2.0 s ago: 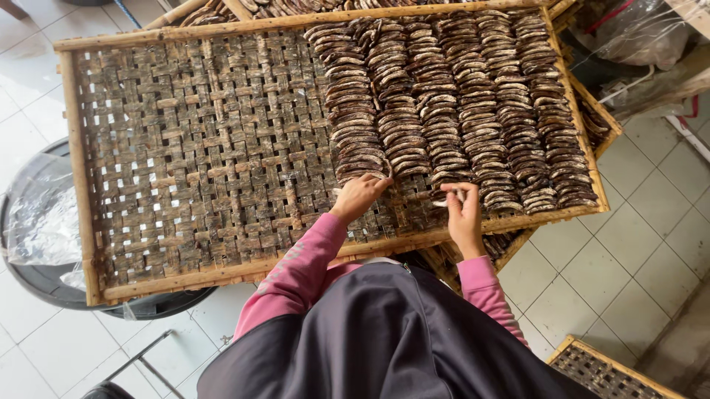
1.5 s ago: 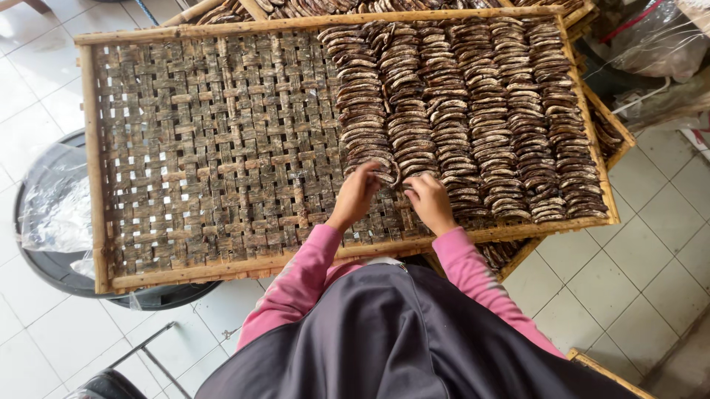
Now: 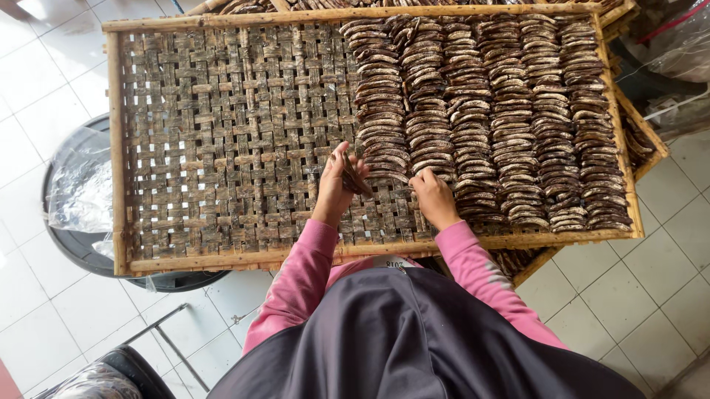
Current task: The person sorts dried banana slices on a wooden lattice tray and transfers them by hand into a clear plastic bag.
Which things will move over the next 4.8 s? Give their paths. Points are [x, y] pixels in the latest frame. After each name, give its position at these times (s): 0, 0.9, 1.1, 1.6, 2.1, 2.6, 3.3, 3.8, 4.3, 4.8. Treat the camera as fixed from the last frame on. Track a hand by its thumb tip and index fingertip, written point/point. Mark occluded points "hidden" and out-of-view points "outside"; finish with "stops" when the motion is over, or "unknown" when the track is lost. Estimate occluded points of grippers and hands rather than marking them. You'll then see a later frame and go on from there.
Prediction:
bunch of dried banana slices: [354, 175] [388, 176] [363, 177] [393, 170] [394, 174] [359, 175] [371, 178] [364, 167] [377, 165] [360, 172]
bunch of dried banana slices: hidden [428, 183] [440, 183] [477, 182] [432, 178] [422, 173] [437, 171] [446, 175] [456, 179] [412, 171]
left hand: [338, 154]/[345, 143] [398, 181]/[402, 163] [353, 164]/[350, 141] [397, 173]/[399, 151] [398, 176]/[405, 161] [354, 146]/[347, 139] [381, 183]/[400, 164] [361, 167]/[360, 140] [391, 169]/[414, 152] [363, 176]/[383, 154]
right hand: [415, 186]/[414, 186] [427, 190]/[421, 183] [425, 180]/[421, 182] [496, 168]/[495, 165] [429, 183]/[434, 175] [424, 174]/[421, 162] [433, 178]/[438, 165] [419, 177]/[417, 167] [448, 179]/[455, 173] [416, 176]/[408, 164]

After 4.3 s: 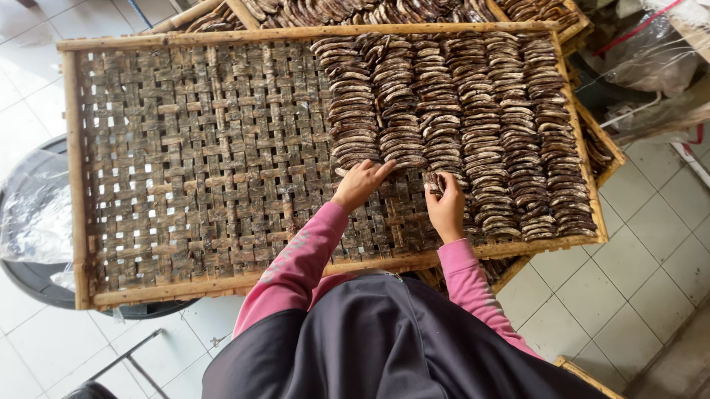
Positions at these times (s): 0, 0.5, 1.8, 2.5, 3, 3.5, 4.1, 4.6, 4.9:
bunch of dried banana slices: [357, 175] [339, 185] [328, 155] [346, 176] [345, 177] [359, 177] [272, 299] outside outside
bunch of dried banana slices: [435, 184] [392, 179] hidden [396, 170] [405, 169] [396, 171] [356, 238] [314, 307] outside
left hand: [371, 177]/[392, 159] [342, 188]/[360, 165] [335, 158]/[325, 132] [367, 187]/[379, 158] [356, 177]/[372, 155] [355, 176]/[367, 154] [253, 292]/[241, 275] outside/[229, 391] outside
right hand: [428, 185]/[434, 178] [396, 183]/[387, 172] [405, 175]/[402, 177] [398, 175]/[397, 159] [401, 173]/[404, 159] [398, 180]/[398, 162] [405, 193]/[398, 183] [303, 287]/[292, 288] outside

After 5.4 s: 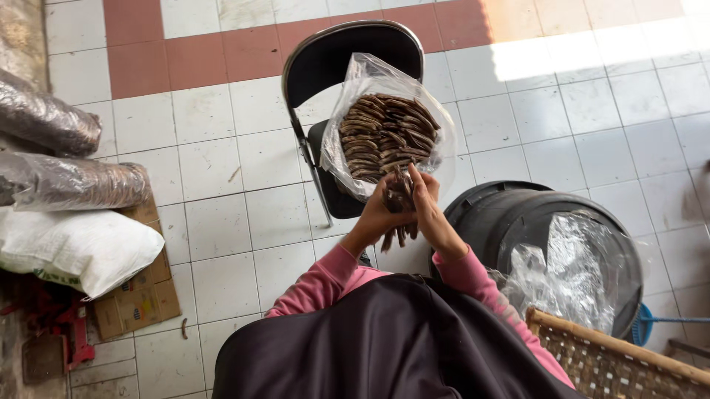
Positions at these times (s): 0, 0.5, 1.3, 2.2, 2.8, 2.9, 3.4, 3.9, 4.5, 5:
bunch of dried banana slices: [399, 202] [351, 172] [358, 201] [400, 163] [385, 173] [381, 176] [375, 181] [373, 186] [381, 183] [382, 170]
left hand: [416, 215]/[404, 176] [361, 168]/[345, 140] [364, 190]/[333, 176] [415, 157]/[381, 149] [396, 159]/[366, 156] [392, 161]/[360, 158] [383, 166]/[356, 164] [382, 173]/[350, 169] [391, 171]/[373, 164] [391, 159]/[365, 157]
right hand: [419, 186]/[411, 165] [376, 151]/[368, 135] [378, 186]/[375, 175] [421, 152]/[405, 146] [404, 141]/[398, 138] [396, 152]/[390, 146] [391, 179]/[387, 175] [381, 160]/[374, 150] [385, 150]/[378, 157] [397, 157]/[388, 147]

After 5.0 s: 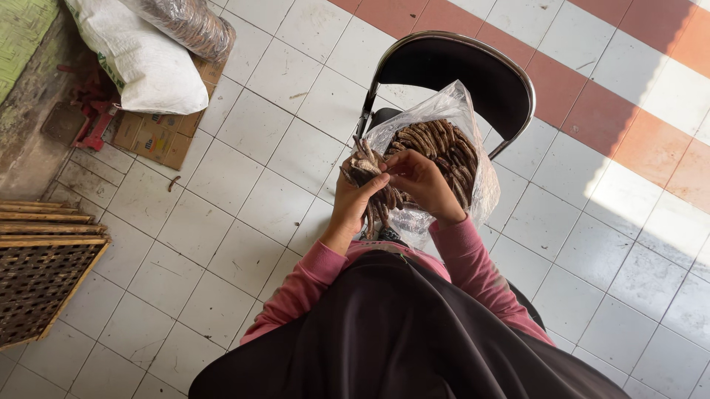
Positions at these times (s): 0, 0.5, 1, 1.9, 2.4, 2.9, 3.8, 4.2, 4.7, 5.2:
bunch of dried banana slices: [371, 180] [361, 159] [391, 187] [372, 180] [376, 186] [379, 189] [360, 189] [379, 193] [372, 183] [378, 185]
left hand: [384, 176]/[369, 158] [375, 155]/[370, 134] [404, 187]/[401, 169] [381, 167]/[375, 160] [382, 171]/[370, 157] [389, 185]/[370, 166] [373, 184]/[352, 163] [393, 191]/[376, 168] [382, 177]/[362, 159] [393, 184]/[374, 163]
right hand: [390, 179]/[389, 165] [403, 177]/[402, 165] [409, 168]/[401, 167] [413, 176]/[407, 176] [403, 186]/[399, 171] [404, 184]/[400, 171] [402, 172]/[407, 167] [409, 164]/[397, 162] [411, 160]/[407, 155] [403, 151]/[403, 149]

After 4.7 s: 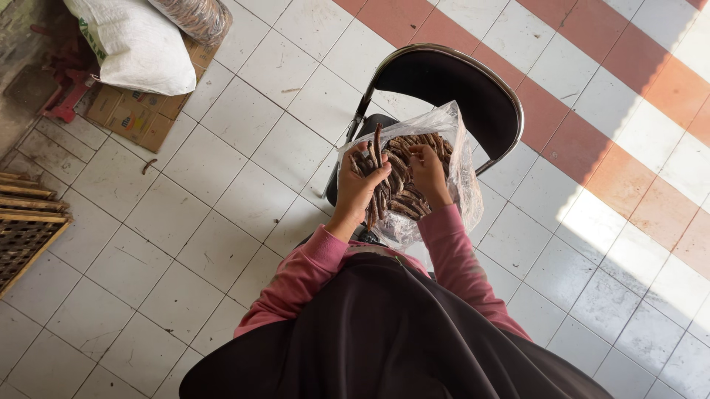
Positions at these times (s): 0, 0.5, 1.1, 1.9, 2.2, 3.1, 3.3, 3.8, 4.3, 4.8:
bunch of dried banana slices: [375, 172] [381, 174] [376, 174] [386, 178] [381, 173] [385, 182] [382, 182] [384, 184] stops
left hand: [385, 166]/[368, 147] [396, 175]/[379, 152] [389, 170]/[372, 148] [402, 176]/[386, 154] [394, 172]/[378, 151] [397, 185]/[381, 163] [395, 180]/[380, 159] [398, 182]/[384, 160] [399, 182]/[388, 164] [399, 181]/[389, 164]
right hand: [414, 157]/[410, 151] [407, 146]/[407, 145] [401, 169]/[397, 158] [407, 154]/[413, 147] [411, 164]/[415, 158] [425, 150]/[425, 144] [439, 147]/[435, 140] [434, 147]/[435, 146] [421, 161]/[418, 148] [423, 157]/[425, 149]

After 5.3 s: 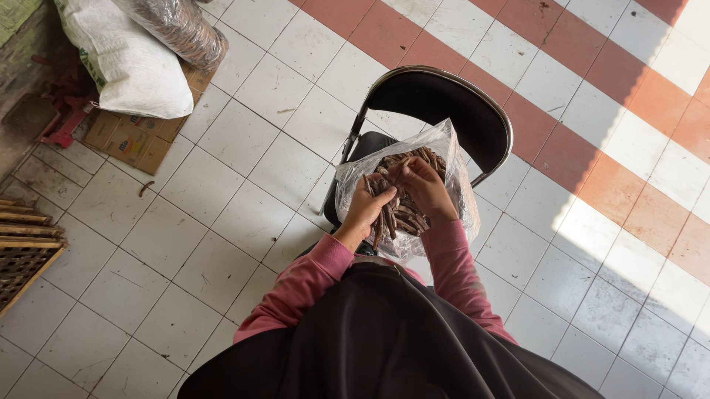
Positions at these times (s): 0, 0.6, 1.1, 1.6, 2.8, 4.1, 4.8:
right hand: [408, 170]/[403, 169] [413, 163]/[418, 162] [395, 194]/[394, 181] [435, 165]/[437, 161] [439, 173]/[437, 168] [446, 173]/[447, 168] [432, 171]/[433, 168]

